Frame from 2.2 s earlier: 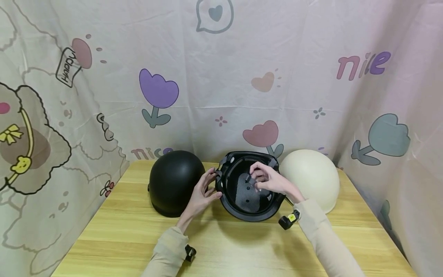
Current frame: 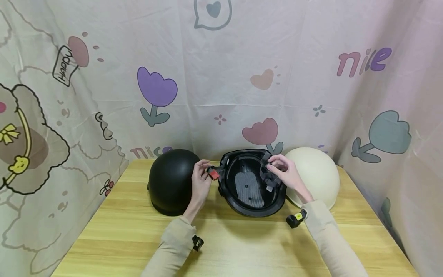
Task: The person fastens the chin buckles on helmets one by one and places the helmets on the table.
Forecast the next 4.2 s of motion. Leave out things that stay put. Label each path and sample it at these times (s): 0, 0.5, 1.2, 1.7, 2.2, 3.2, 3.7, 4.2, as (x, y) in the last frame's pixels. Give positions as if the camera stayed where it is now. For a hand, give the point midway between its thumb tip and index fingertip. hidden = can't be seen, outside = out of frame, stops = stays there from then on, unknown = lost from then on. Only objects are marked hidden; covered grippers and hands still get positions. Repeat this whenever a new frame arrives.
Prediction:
left hand: (206, 169) (208, 170) (213, 175) (225, 177) (232, 180) (231, 181) (232, 183) (233, 187)
right hand: (266, 165) (265, 166) (258, 167) (257, 168) (254, 170) (250, 171) (249, 174) (246, 179)

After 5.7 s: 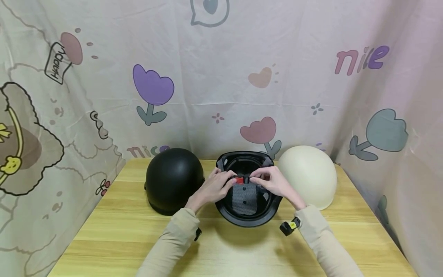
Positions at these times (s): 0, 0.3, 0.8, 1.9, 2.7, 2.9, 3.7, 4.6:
black helmet with red chin buckle: (247, 189) (248, 189) (250, 189) (246, 182) (240, 181) (239, 181) (235, 179) (234, 179)
left hand: (233, 182) (232, 180) (233, 177) (217, 174) (208, 172) (206, 172) (204, 168) (206, 168)
right hand: (246, 181) (247, 181) (248, 183) (260, 180) (260, 179) (261, 180) (258, 183) (256, 186)

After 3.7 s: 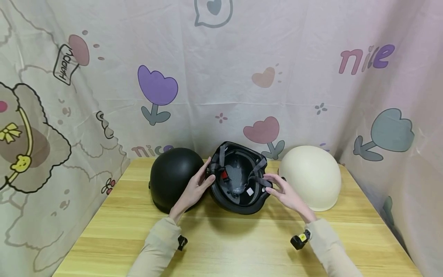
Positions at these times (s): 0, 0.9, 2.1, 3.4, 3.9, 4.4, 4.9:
right hand: (261, 183) (259, 185) (257, 186) (256, 186) (253, 182) (249, 176) (241, 170)

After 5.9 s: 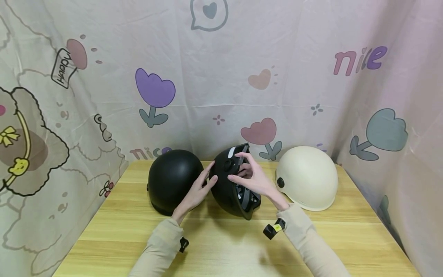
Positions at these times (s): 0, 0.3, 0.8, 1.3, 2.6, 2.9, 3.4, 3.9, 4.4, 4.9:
right hand: (228, 167) (227, 166) (229, 166) (231, 165) (240, 159) (242, 158) (245, 157) (248, 158) (249, 159) (253, 161)

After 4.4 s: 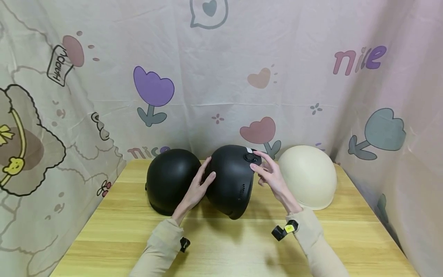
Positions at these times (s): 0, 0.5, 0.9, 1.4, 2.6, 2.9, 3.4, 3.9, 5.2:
black helmet with red chin buckle: (230, 181) (233, 182) (235, 183) (238, 183) (242, 185) (243, 186) (243, 186) (244, 187) (240, 187)
left hand: (207, 166) (207, 170) (207, 174) (207, 184) (213, 188) stops
right hand: (249, 159) (253, 161) (255, 162) (257, 163) (266, 175) (267, 176) (268, 177) (266, 179) (260, 187)

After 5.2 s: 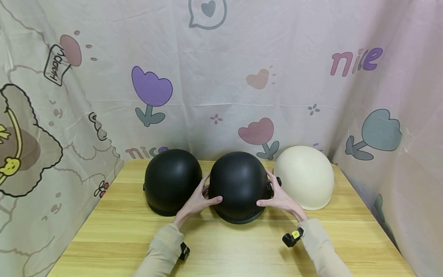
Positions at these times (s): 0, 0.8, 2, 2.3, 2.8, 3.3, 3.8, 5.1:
right hand: (259, 187) (257, 187) (254, 185) (254, 184) (254, 185) (256, 186) (264, 184) (306, 169)

